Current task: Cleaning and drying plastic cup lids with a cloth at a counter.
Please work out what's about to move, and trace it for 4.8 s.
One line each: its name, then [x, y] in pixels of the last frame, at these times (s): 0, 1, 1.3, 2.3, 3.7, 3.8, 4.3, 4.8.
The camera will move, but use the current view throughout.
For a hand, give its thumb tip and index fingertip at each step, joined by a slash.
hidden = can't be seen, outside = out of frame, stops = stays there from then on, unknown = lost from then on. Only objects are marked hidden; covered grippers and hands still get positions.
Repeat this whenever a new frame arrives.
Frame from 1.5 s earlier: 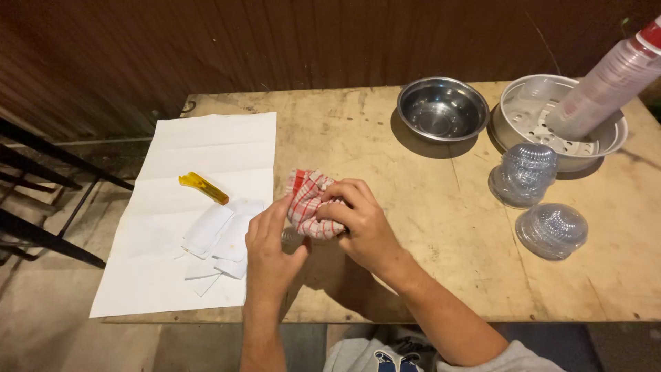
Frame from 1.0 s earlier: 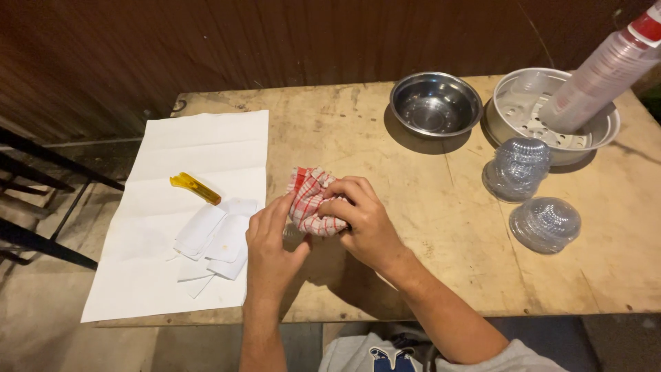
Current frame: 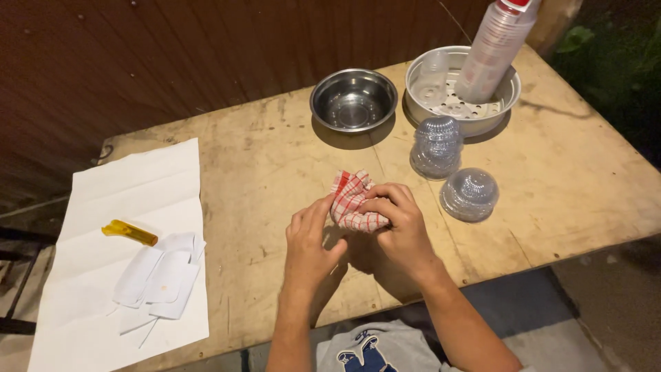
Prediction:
red and white checked cloth: [355, 202] [368, 198] [364, 171] [357, 110] [369, 107] stops
clear plastic dome lid: [212, 260] [212, 260] [212, 260] [212, 260] [339, 224] [340, 226] [350, 217] [401, 175]
left hand: [343, 244]/[333, 196] [354, 237]/[343, 198] [358, 216]/[341, 173] [356, 156]/[344, 118] [338, 245]/[325, 208] [342, 242]/[330, 212] [350, 234]/[338, 201] [395, 193]/[388, 152]
right hand: [375, 218]/[361, 214] [387, 215]/[374, 207] [381, 191]/[369, 182] [367, 122]/[363, 94] [348, 248]/[337, 207] [349, 245]/[339, 211] [359, 230]/[349, 200] [406, 182]/[402, 151]

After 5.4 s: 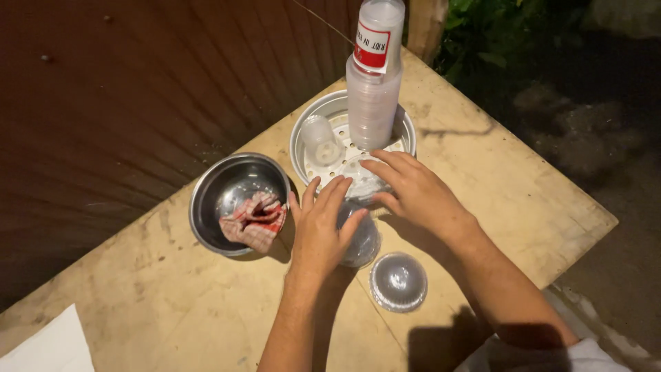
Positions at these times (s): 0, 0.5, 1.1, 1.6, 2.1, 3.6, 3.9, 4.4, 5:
clear plastic dome lid: [399, 281] [399, 281] [399, 281] [399, 281] [399, 281] [408, 293] [409, 292] [368, 308] outside
left hand: [367, 214]/[350, 181] [371, 185]/[356, 167] [371, 184]/[358, 167] [374, 205]/[354, 171] [396, 286]/[372, 239] [411, 312]/[402, 282] [412, 314]/[402, 281] [377, 334]/[358, 302] outside
right hand: [375, 198]/[364, 164] [370, 186]/[361, 152] [367, 178]/[363, 155] [370, 189]/[361, 171] [400, 269]/[390, 241] [417, 315]/[412, 290] [419, 318]/[412, 291] [377, 346]/[367, 318] outside

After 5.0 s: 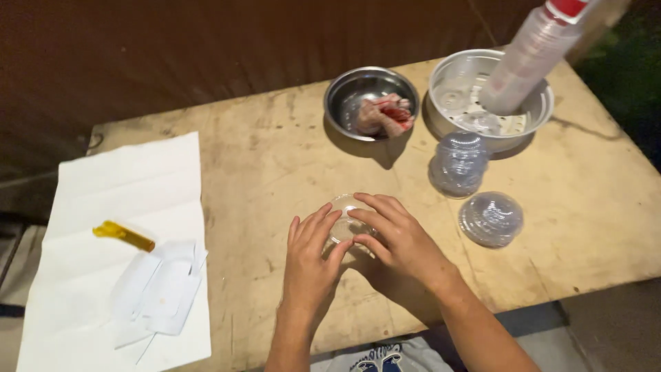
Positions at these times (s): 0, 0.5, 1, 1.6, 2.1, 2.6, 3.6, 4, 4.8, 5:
red and white checked cloth: [385, 115] [385, 115] [385, 115] [385, 115] [385, 115] [385, 115] [377, 118] [373, 124] [378, 109] [381, 123]
clear plastic dome lid: [350, 220] [338, 229] [343, 230] [344, 236] [344, 235] [342, 228] stops
left hand: [350, 241]/[342, 214] [344, 247]/[333, 215] [346, 252]/[335, 220] [349, 257]/[339, 225] [348, 255]/[338, 223] [352, 251]/[337, 216] [371, 153]/[361, 119] [377, 148]/[371, 119] [378, 147]/[369, 103] [372, 152]/[364, 104]
right hand: [356, 237]/[349, 213] [344, 241]/[338, 220] [348, 246]/[342, 223] [352, 251]/[346, 226] [350, 250]/[344, 227] [357, 242]/[354, 216] [373, 140]/[383, 93] [380, 145]/[376, 125] [384, 121]/[383, 105] [387, 132]/[388, 117]

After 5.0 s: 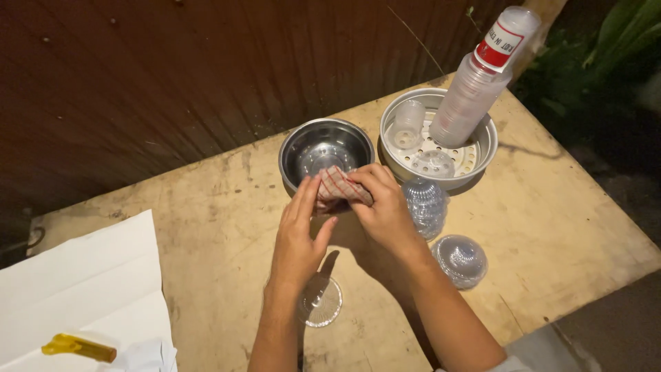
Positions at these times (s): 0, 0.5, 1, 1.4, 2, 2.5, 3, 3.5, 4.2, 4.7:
red and white checked cloth: [342, 186] [346, 260] [352, 297] [350, 301] [351, 293] [352, 290] [357, 292] [359, 289] stops
clear plastic dome lid: [318, 300] [318, 300] [318, 300] [318, 300] [318, 300] [322, 297] [320, 309] [314, 312] [312, 320] [314, 322]
left hand: [337, 220]/[319, 175] [340, 274]/[332, 235] [353, 324]/[342, 289] [348, 331]/[337, 297] [350, 332]/[335, 298] [336, 317]/[329, 282] [336, 324]/[320, 289] [334, 329]/[318, 295] [332, 337]/[313, 301] [329, 341]/[307, 304]
right hand: [349, 195]/[348, 181] [350, 307]/[339, 240] [375, 308]/[345, 286] [370, 311]/[345, 291] [373, 305]/[350, 282] [376, 304]/[352, 279] [381, 307]/[355, 279] [385, 304]/[359, 281] stops

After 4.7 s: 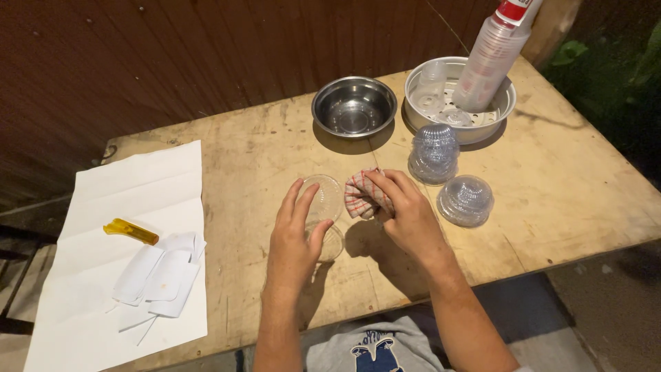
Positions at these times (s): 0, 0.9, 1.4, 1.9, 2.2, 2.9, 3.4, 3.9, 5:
red and white checked cloth: [365, 194] [361, 192] [352, 214] [355, 211] [360, 202] [365, 208] [363, 220] [364, 207] [358, 217]
clear plastic dome lid: [320, 199] [334, 209] [334, 208] [334, 209] [339, 209] [335, 209] stops
left hand: [331, 222]/[316, 183] [342, 233]/[332, 186] [343, 232]/[332, 187] [343, 230]/[329, 185] [348, 232]/[334, 186] [345, 231]/[330, 185] [343, 231]/[326, 185] [347, 232]/[332, 186] [341, 233]/[330, 187]
right hand: [384, 210]/[364, 174] [379, 208]/[365, 177] [351, 214]/[345, 206] [350, 217]/[349, 210] [353, 207]/[351, 201] [360, 211]/[355, 207] [357, 229]/[355, 222] [355, 212]/[354, 209] [357, 229]/[352, 221]

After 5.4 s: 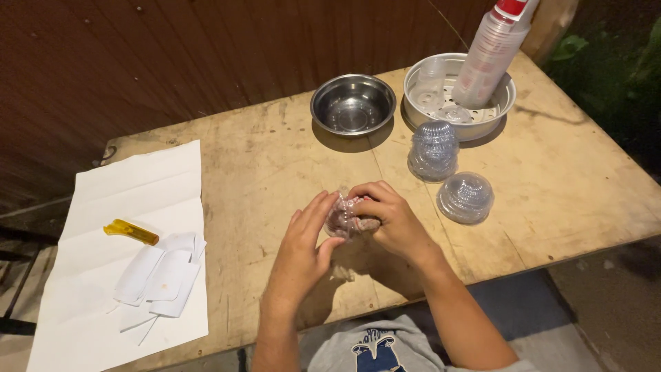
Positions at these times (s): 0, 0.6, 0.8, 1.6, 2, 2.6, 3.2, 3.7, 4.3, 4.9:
red and white checked cloth: [354, 215] [358, 205] [359, 205] [361, 200] [351, 201] [239, 230] [172, 257] [169, 287] [178, 242] [193, 254]
clear plastic dome lid: [340, 215] [342, 214] [339, 213] [327, 215] [320, 217] [219, 253] [161, 279] [158, 274] [172, 270] [162, 267]
left hand: [344, 240]/[338, 193] [344, 242]/[337, 194] [343, 239]/[333, 193] [331, 244]/[324, 190] [327, 244]/[319, 193] [235, 276]/[205, 231] [184, 297]/[138, 259] [173, 299]/[129, 256] [190, 294]/[145, 257] [184, 284]/[133, 249]
right hand: [347, 222]/[349, 216] [351, 208]/[347, 203] [353, 207]/[350, 201] [366, 203]/[358, 195] [355, 204]/[349, 196] [246, 227]/[230, 225] [188, 254]/[162, 250] [187, 283]/[157, 285] [195, 245]/[171, 236] [213, 258]/[186, 251]

